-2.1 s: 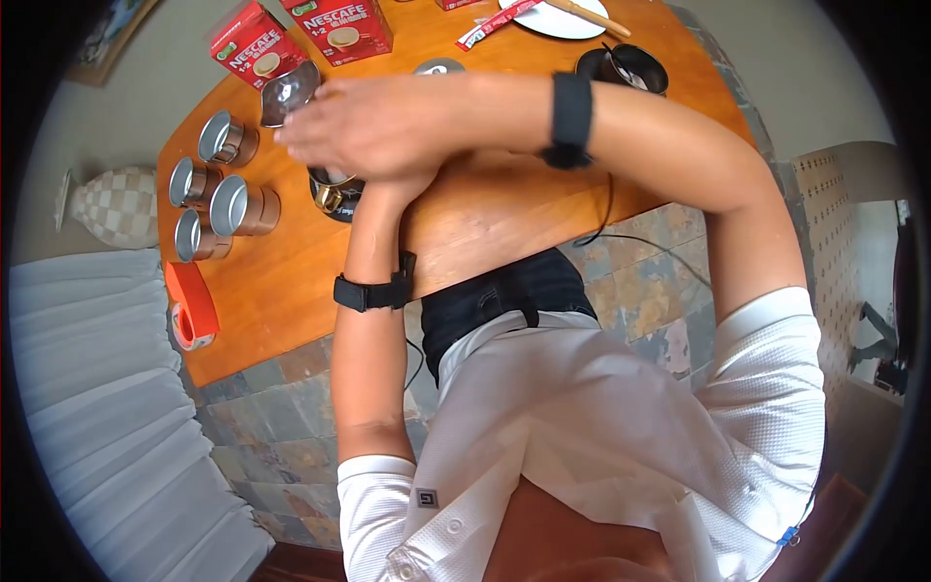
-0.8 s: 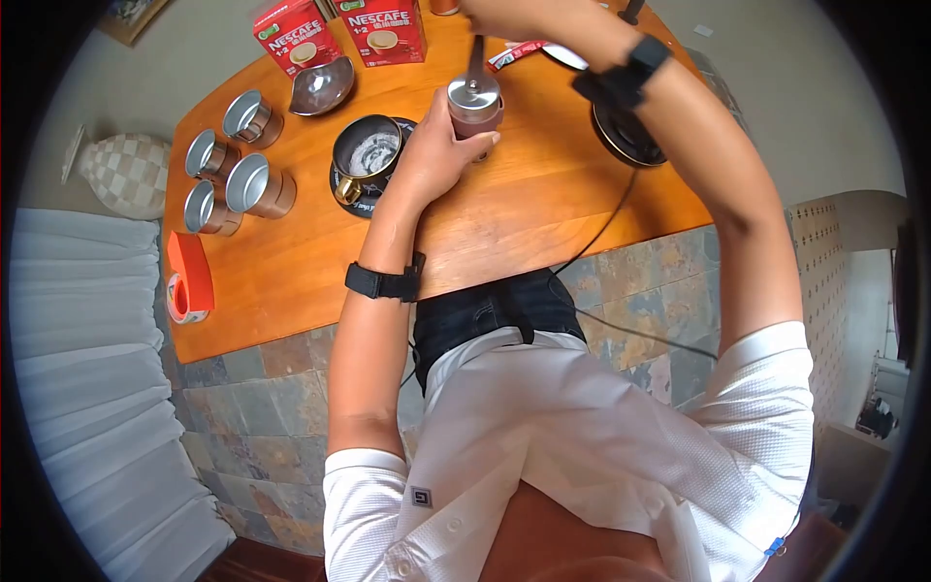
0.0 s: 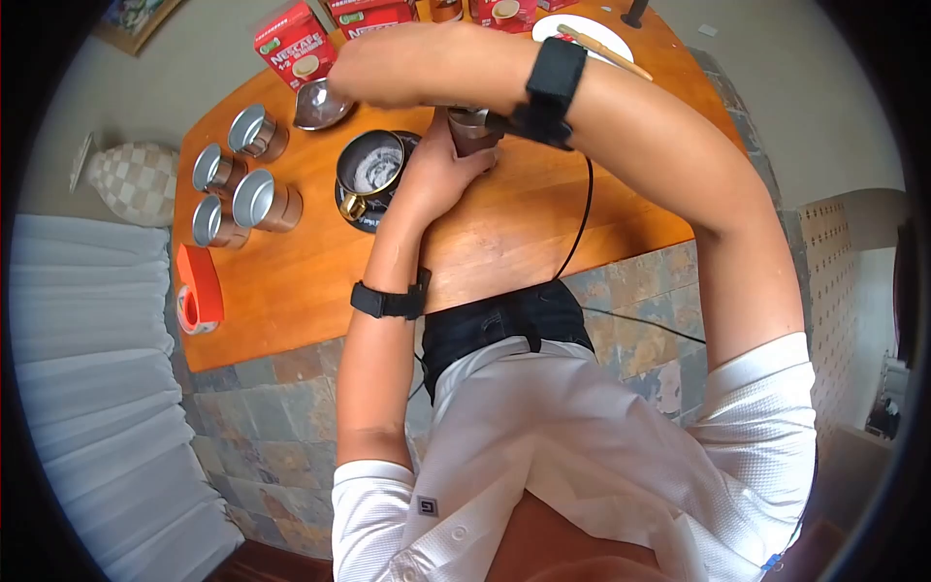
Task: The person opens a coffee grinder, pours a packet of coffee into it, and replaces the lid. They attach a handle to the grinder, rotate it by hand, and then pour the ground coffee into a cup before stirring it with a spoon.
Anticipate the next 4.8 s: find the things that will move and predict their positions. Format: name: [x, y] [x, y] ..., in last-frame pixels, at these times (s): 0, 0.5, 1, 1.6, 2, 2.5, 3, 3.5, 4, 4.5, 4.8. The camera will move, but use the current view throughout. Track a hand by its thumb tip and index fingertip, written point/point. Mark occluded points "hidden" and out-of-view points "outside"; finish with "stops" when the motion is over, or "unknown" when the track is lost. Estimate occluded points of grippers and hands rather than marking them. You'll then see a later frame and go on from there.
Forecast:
metal crank handle: [498, 92] [513, 109] [506, 110] [497, 112] [467, 113] [499, 77] [469, 144] [448, 78] [506, 120] [487, 85] [478, 70]
right hand: [375, 90]/[365, 92] [582, 124]/[574, 114] [369, 110]/[369, 106] [570, 163]/[571, 165] [404, 204]/[400, 195] [530, 57]/[533, 45] [510, 208]/[503, 196] [412, 50]/[413, 43] [584, 150]/[586, 148] [368, 132]/[369, 121] [475, 39]/[481, 30]

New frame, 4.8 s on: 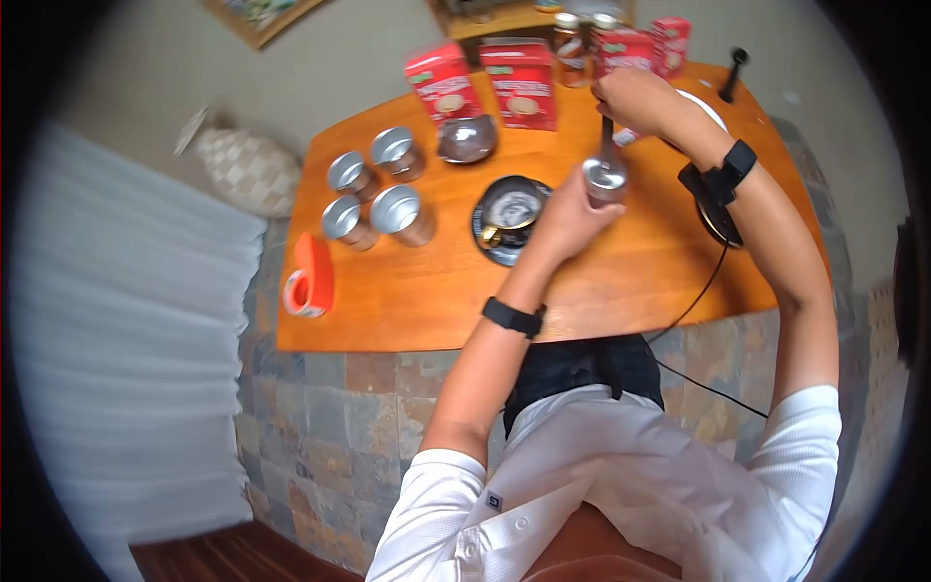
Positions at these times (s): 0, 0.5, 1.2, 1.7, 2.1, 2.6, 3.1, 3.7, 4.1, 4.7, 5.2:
metal crank handle: [607, 138] [618, 200] [600, 138] [617, 193] [628, 190] [641, 187] [639, 189] [637, 191] [637, 189] [638, 187] [639, 180]
left hand: [619, 209]/[602, 174] [624, 208]/[603, 177] [623, 210]/[601, 176] [620, 207]/[600, 176] [620, 211]/[601, 182] [619, 212]/[600, 176] [617, 223]/[600, 194] [614, 210]/[593, 169] stops
right hand: [606, 111]/[611, 103] [648, 249]/[645, 241] [602, 110]/[598, 99] [640, 251]/[638, 243] [541, 137]/[531, 131] [693, 215]/[693, 207] [528, 185]/[524, 182] [686, 222]/[681, 208] [529, 198]/[517, 189] [688, 210]/[686, 198] [524, 168]/[507, 163]

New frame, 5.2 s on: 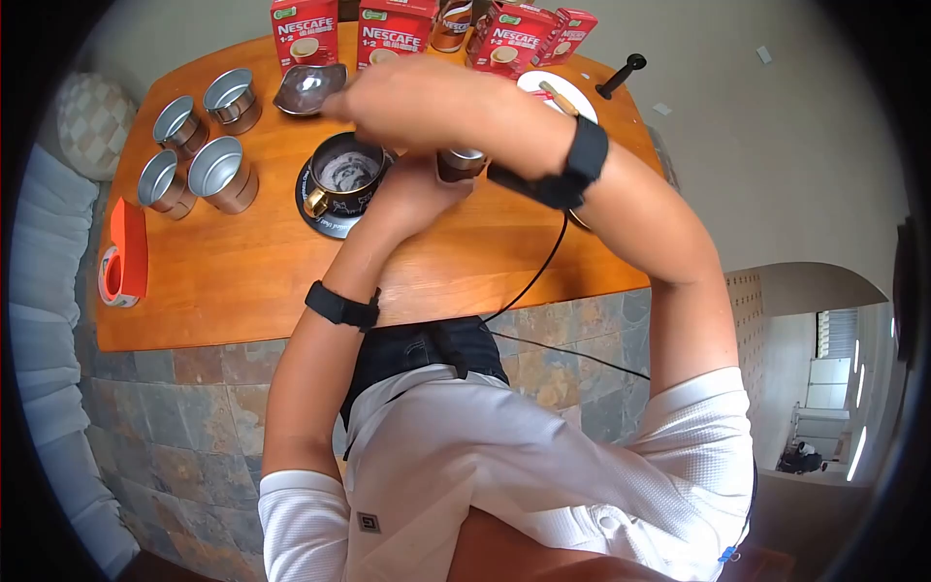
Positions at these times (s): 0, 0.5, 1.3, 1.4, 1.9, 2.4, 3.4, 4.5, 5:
metal crank handle: [507, 152] [509, 146] [493, 112] [499, 117] [489, 113] [478, 108] [471, 105] [465, 106] [477, 169]
left hand: [470, 185]/[453, 141] [471, 182]/[453, 140] [469, 181]/[453, 141] [470, 181]/[454, 141] [457, 171]/[454, 150] [470, 182]/[450, 141] [468, 183]/[450, 139] [471, 186]/[453, 137] [478, 180]/[457, 144]
right hand: [376, 122]/[355, 115] [559, 158]/[558, 147] [506, 84]/[507, 76] [518, 92]/[520, 83] [437, 211]/[431, 201] [484, 77]/[482, 69] [492, 73]/[493, 66] [465, 70]/[466, 64] [499, 234]/[493, 219]

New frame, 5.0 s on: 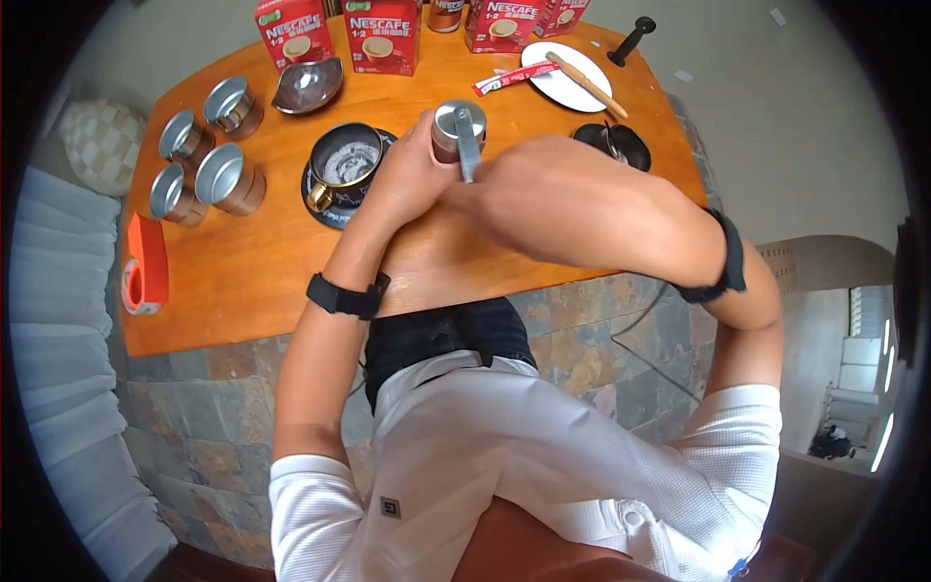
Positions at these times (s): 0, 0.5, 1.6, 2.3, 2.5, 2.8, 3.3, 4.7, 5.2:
metal crank handle: [467, 148] [441, 81] [457, 86] [477, 93] [482, 96] [491, 100] [485, 128] hidden [531, 161]
round steel grinder lid: [460, 121] [459, 119] [460, 121] [441, 113] [447, 116] [459, 121] [449, 115] [462, 114] [471, 116]
left hand: [479, 159]/[456, 124] [477, 165]/[456, 123] [476, 163]/[454, 123] [441, 168]/[436, 147] [473, 165]/[454, 140] [477, 164]/[454, 123] [473, 164]/[452, 123] stops
right hand: [497, 215]/[490, 199] [431, 52]/[431, 44] [466, 51]/[468, 47] [383, 184]/[382, 170] [381, 75]/[380, 65] [535, 91]/[543, 84] [526, 156]/[541, 154] [456, 134]/[456, 88] [454, 142]/[452, 94]

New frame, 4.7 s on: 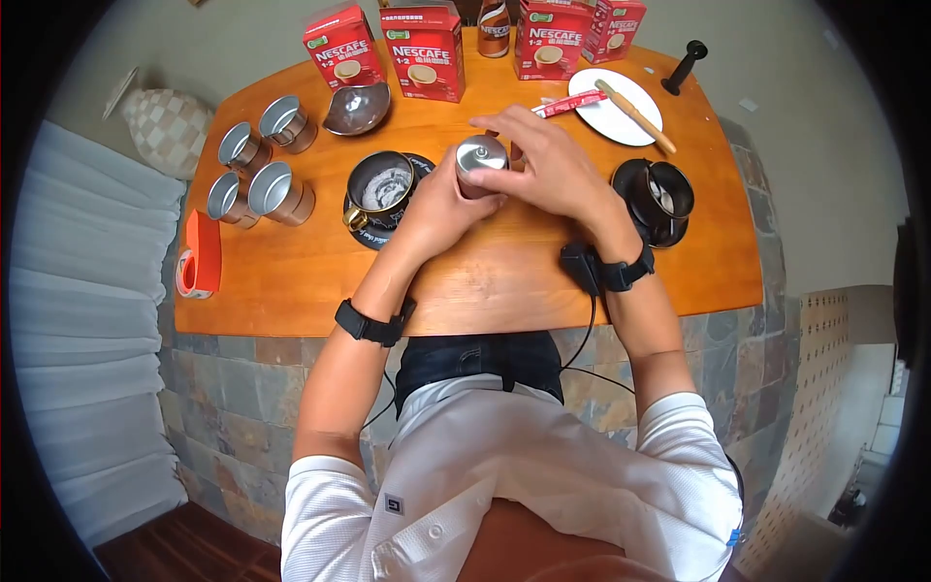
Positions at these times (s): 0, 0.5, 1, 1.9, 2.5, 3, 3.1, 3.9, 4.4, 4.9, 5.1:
pink and steel coffee grinder body: [480, 175] [480, 178] [482, 175] [480, 174] [451, 157] [434, 155] stops
round steel grinder lid: [482, 154] [481, 158] [516, 171] hidden hidden hidden hidden [521, 174] stops
left hand: [499, 200]/[482, 157] [497, 203]/[485, 162] [507, 205]/[487, 170] [343, 239]/[332, 202] [339, 210]/[326, 193] [351, 218]/[347, 214] stops
right hand: [477, 173]/[481, 125] [476, 181]/[475, 132] [526, 180]/[521, 153] [479, 209]/[467, 160] [455, 190]/[449, 141] [452, 179]/[441, 140] [452, 178]/[440, 140] [452, 172]/[438, 136] [452, 165]/[439, 135] stops

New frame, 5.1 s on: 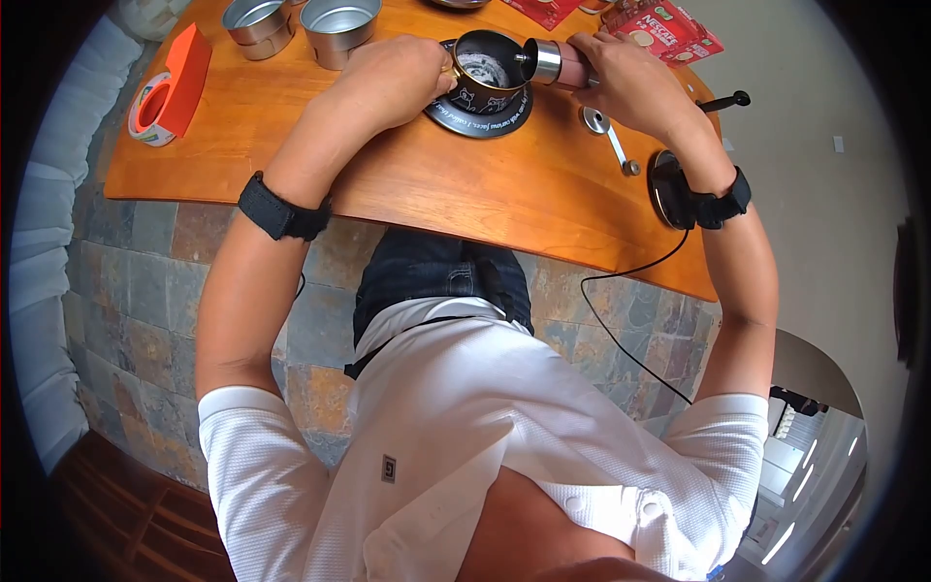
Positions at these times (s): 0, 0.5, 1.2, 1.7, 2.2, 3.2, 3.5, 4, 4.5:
pink and steel coffee grinder body: [561, 64] [562, 66] [592, 67] [752, 199] [727, 223] [726, 217] stops
left hand: [449, 81]/[436, 75] [452, 80]/[437, 75] [473, 54]/[447, 44] [686, 218]/[678, 207] [694, 232]/[683, 228] stops
right hand: [584, 88]/[577, 48] [588, 84]/[591, 65] [590, 102]/[602, 68] [735, 211]/[749, 194] [720, 241]/[734, 221] [725, 232]/[735, 213] stops

